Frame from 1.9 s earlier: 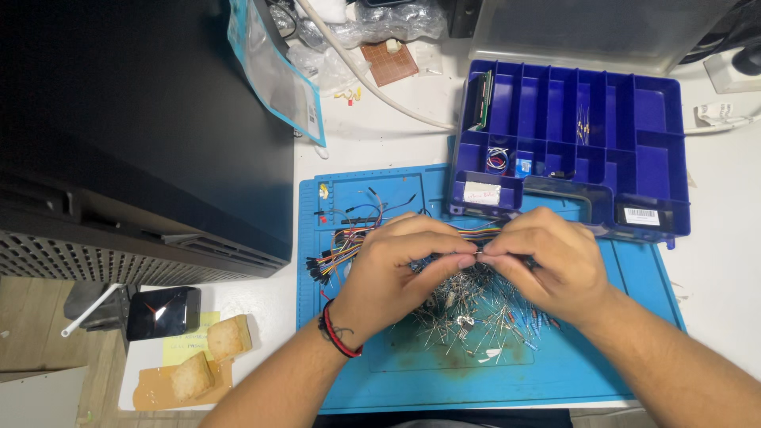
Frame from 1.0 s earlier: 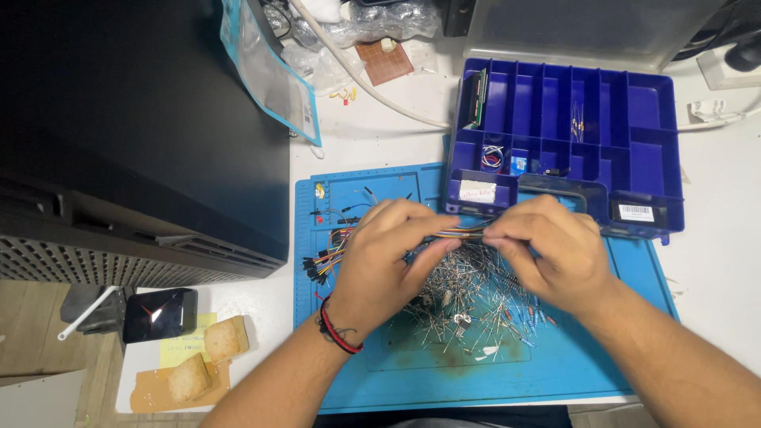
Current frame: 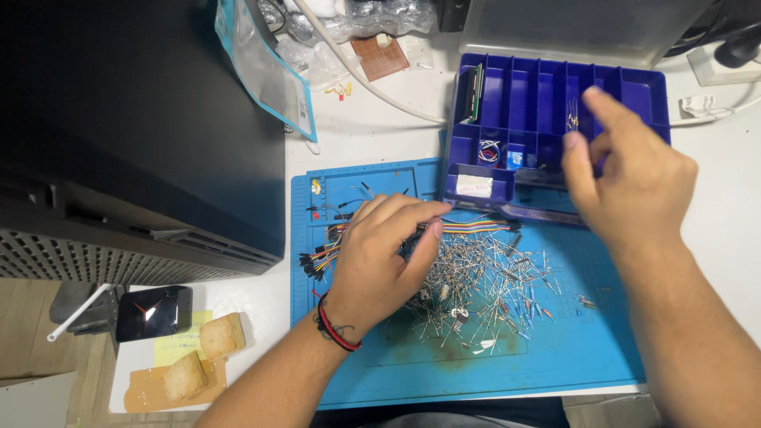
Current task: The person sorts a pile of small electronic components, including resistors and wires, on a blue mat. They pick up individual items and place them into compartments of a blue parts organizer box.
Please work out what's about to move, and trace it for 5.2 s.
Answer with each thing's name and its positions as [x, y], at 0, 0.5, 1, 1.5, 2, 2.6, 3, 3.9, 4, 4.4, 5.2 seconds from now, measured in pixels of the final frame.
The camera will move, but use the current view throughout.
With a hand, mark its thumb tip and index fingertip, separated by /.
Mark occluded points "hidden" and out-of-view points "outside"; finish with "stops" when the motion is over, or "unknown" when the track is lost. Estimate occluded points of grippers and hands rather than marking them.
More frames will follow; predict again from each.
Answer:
left hand: [437, 225]/[448, 211] [402, 220]/[437, 204] [408, 224]/[439, 222] [410, 235]/[423, 253] [400, 290]/[406, 292] [403, 278]/[398, 278] [403, 279]/[400, 280] [404, 285]/[407, 279] [402, 283]/[407, 278] [398, 282]/[407, 279] [399, 277]/[408, 269]
right hand: [577, 132]/[594, 91] [437, 307]/[439, 307] [425, 300]/[434, 286] [423, 295]/[429, 288] [448, 257]/[446, 259] [439, 289]/[447, 292] [435, 290]/[448, 296] [434, 280]/[446, 288] [436, 279]/[445, 284] [431, 282]/[446, 284] [428, 273]/[448, 271]

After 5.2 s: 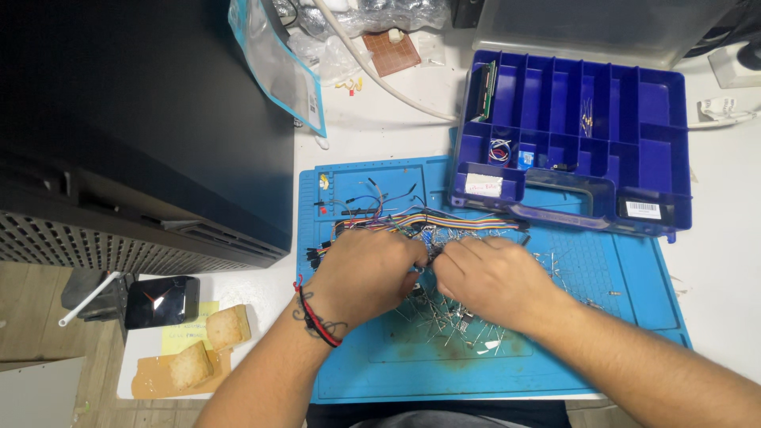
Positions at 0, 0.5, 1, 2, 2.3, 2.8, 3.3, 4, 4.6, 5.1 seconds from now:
left hand: [405, 273]/[414, 266] [402, 260]/[411, 257] [414, 256]/[416, 258] [405, 263]/[405, 268] [404, 270]/[404, 271] [406, 270]/[404, 269] [413, 268]/[411, 265] [437, 243]/[428, 253] [461, 257]/[467, 251] [452, 248]/[462, 243]
right hand: [435, 271]/[454, 270] [440, 267]/[462, 271] [455, 251]/[476, 265] [441, 268]/[462, 278] [436, 273]/[459, 278] [436, 272]/[456, 275] [438, 267]/[461, 274] [469, 245]/[477, 246] [478, 240]/[480, 235] [469, 241]/[464, 235]

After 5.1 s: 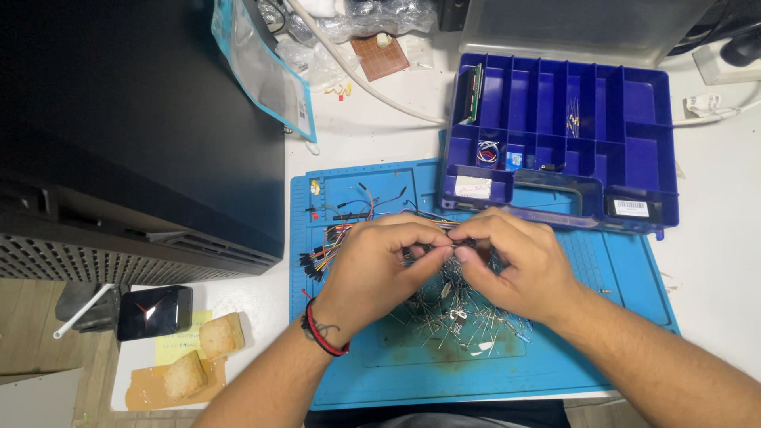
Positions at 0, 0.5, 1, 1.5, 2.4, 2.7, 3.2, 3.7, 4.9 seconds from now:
small black component: [454, 244] [520, 178] [537, 160] stops
black transistor with metal tab: hidden hidden hidden [443, 235] [566, 161] [575, 154] [569, 160] stops
left hand: [440, 251]/[450, 246] [442, 241]/[445, 236] [440, 242]/[443, 237] [438, 245]/[435, 242] [422, 235]/[419, 235] [394, 284]/[396, 285] [391, 290]/[391, 306] [399, 310]/[402, 303] [414, 281]/[414, 273]
right hand: [457, 244]/[453, 238] [542, 173]/[535, 176] [585, 166]/[563, 129] [551, 180]/[532, 160] [569, 165]/[581, 153] [575, 166]/[579, 142] [476, 252]/[469, 245] [453, 288]/[460, 294] [449, 289]/[460, 297]

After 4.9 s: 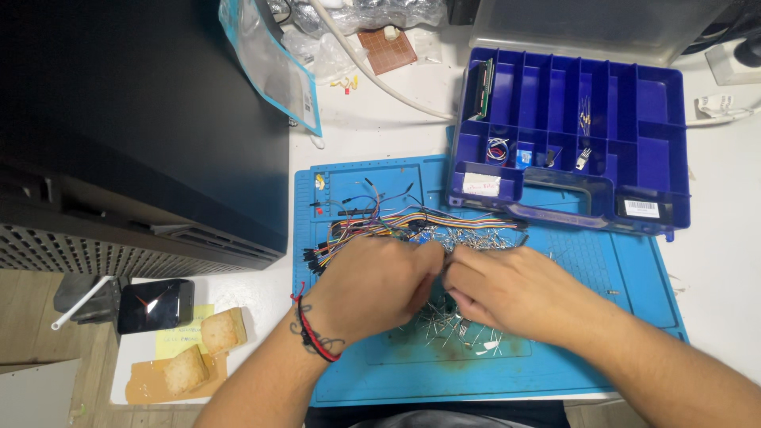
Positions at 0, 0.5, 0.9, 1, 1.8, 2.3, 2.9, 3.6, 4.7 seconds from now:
black transistor with metal tab: hidden [450, 265] [463, 251] [463, 250] [565, 144] [554, 152] stops
black transistor with metal tab: hidden hidden hidden hidden hidden [476, 236] [489, 234] [582, 158] [585, 153]
left hand: [422, 279]/[422, 271] [443, 258]/[442, 255] [454, 254]/[450, 256] [451, 251]/[456, 251] [446, 244]/[465, 231] [431, 255]/[472, 249] [441, 255]/[455, 262] [408, 223]/[412, 226] [419, 271]/[421, 267]
right hand: [456, 287]/[468, 295] [461, 270]/[467, 274] [468, 255]/[468, 252] [471, 252]/[468, 253] [587, 141]/[585, 139] [479, 245]/[475, 219] [495, 233]/[492, 233] [576, 161]/[592, 157] [455, 283]/[467, 260]

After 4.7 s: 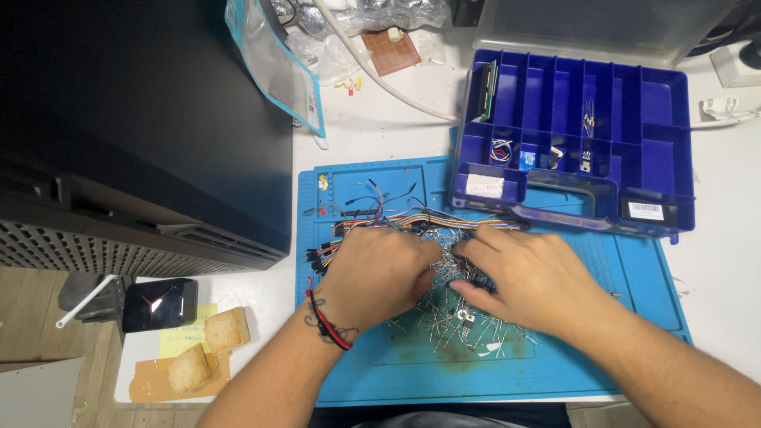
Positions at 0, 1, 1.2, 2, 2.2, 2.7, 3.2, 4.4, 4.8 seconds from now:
small beige resistor: hidden [461, 253] [467, 250] [482, 246] [479, 249] [478, 250] [478, 251] [476, 263] [554, 173]
left hand: [422, 272]/[424, 268] [452, 260]/[445, 256] [459, 254]/[451, 253] [463, 247]/[470, 241] [466, 254]/[476, 247] [466, 256]/[480, 246] [470, 256]/[481, 248] [471, 249]/[475, 239] [464, 237]/[464, 228]
right hand: [458, 284]/[471, 261] [475, 252]/[470, 252] [475, 247]/[470, 247] [493, 243]/[504, 249] [484, 248]/[492, 249] [480, 250]/[483, 252] [480, 251]/[483, 251] [472, 263]/[474, 208] [546, 178]/[580, 116]

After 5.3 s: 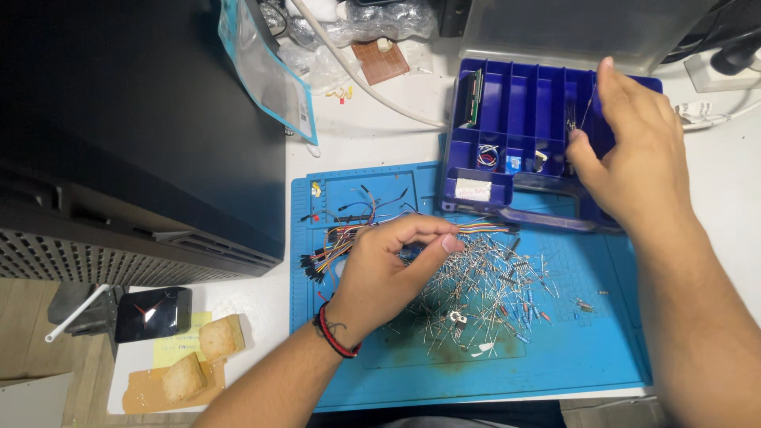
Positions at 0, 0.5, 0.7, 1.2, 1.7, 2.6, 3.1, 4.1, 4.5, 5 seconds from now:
small beige resistor: [587, 107] [573, 124] hidden hidden hidden hidden hidden hidden hidden hidden
small resistor with thin leads: [461, 241] [468, 241] [467, 246] [467, 254] [469, 251] [472, 252] [475, 249] [470, 252] stops
left hand: [458, 245]/[460, 234] [460, 248]/[468, 240] [459, 252]/[474, 242] [456, 256]/[467, 254] [457, 259]/[473, 251] [460, 262]/[475, 255] [460, 257]/[473, 251] [465, 263]/[477, 258] [465, 264]/[475, 259] [464, 265]/[471, 261]
right hand: [577, 136]/[603, 62] [482, 239]/[475, 219] [468, 245]/[466, 238] [472, 249]/[466, 253] [471, 248]/[471, 246] [476, 253]/[478, 251] [507, 221]/[490, 241] [473, 247]/[466, 246] [475, 246]/[469, 250] [474, 245]/[470, 251]

